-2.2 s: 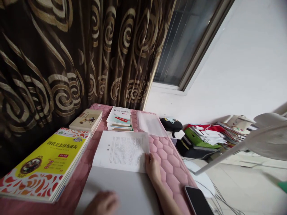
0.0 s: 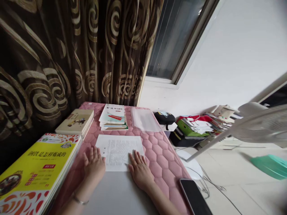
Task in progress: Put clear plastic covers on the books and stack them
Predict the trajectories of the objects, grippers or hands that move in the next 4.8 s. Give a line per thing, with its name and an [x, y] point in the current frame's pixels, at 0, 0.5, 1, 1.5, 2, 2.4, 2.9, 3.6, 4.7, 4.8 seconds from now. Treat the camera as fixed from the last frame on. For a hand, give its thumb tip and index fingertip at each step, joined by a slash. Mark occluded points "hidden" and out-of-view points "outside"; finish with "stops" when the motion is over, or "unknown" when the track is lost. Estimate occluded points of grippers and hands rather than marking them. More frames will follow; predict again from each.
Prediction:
left hand: [102, 156]/[101, 148] [120, 145]/[118, 137] [116, 145]/[117, 137] [105, 142]/[103, 134] [119, 145]/[117, 137] [113, 144]/[116, 137] [103, 143]/[100, 137] [98, 163]/[98, 154] stops
right hand: [129, 164]/[130, 154] [128, 161]/[129, 151] [120, 142]/[124, 136] [131, 142]/[136, 136] [131, 142]/[136, 136] [110, 143]/[114, 136] [131, 142]/[136, 136] [96, 144]/[103, 142] [97, 138]/[102, 137] [96, 143]/[101, 140]

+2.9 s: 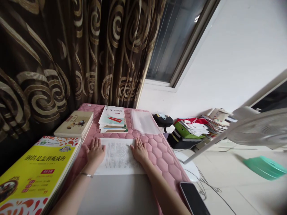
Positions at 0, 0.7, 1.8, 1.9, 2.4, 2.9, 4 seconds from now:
left hand: [103, 147]/[100, 140] [98, 167]/[97, 158] [97, 166]/[96, 158] [97, 166]/[96, 157] [97, 166]/[96, 157] [96, 165]/[96, 156] [143, 167]/[142, 157]
right hand: [131, 146]/[136, 139] [95, 147]/[103, 145] [97, 141]/[102, 139] [96, 147]/[101, 143] [99, 138]/[102, 138] [127, 165]/[128, 156] [140, 144]/[142, 144]

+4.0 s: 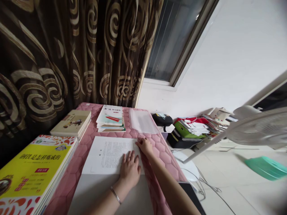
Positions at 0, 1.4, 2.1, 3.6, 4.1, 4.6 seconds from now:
white calligraphy workbook with clear plastic cover: [113, 176] [113, 176] [115, 175] [115, 174] [118, 173] [126, 171]
left hand: [140, 166]/[139, 156] [139, 166]/[137, 156] [110, 148]/[109, 139] unknown
right hand: [138, 143]/[140, 143] [137, 146]/[137, 142] [128, 150]/[126, 142] [114, 148]/[116, 133] [123, 142]/[124, 139] [148, 147]/[150, 149]

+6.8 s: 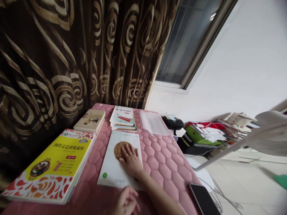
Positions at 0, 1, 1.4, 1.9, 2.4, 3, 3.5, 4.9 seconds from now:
right hand: [119, 158]/[122, 147] [113, 148]/[112, 141] [111, 139]/[112, 133] [126, 160]/[129, 150] [131, 179]/[130, 164] [123, 165]/[123, 153] [131, 140]/[132, 134] [131, 167]/[131, 155]

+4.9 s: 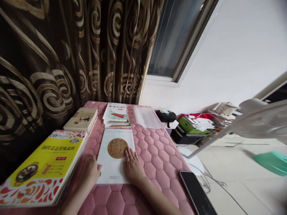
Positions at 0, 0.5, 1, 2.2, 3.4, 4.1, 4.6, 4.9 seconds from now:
white calligraphy workbook with clear plastic cover: [117, 154] [115, 155] [116, 152] [124, 154] [123, 155] [125, 153] stops
left hand: [97, 163]/[95, 159] [102, 155]/[97, 158] [132, 154]/[136, 150] unknown
right hand: [125, 163]/[125, 151] [118, 158]/[118, 146] [133, 140]/[127, 145] [139, 144]/[138, 139] [119, 137]/[119, 131] [131, 135]/[133, 130] [116, 163]/[117, 152] [140, 159]/[138, 155]

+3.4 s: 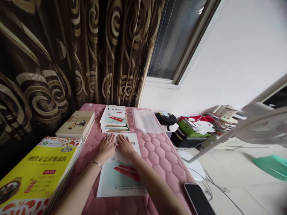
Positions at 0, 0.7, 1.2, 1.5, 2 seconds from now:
left hand: [114, 143]/[115, 136] [116, 165]/[117, 153] [108, 168]/[111, 156] [101, 167]/[106, 159] [101, 163]/[103, 156]
right hand: [118, 143]/[118, 136] [131, 141]/[132, 135] [114, 174]/[115, 161] [140, 169]/[138, 164] [141, 156]/[139, 160]

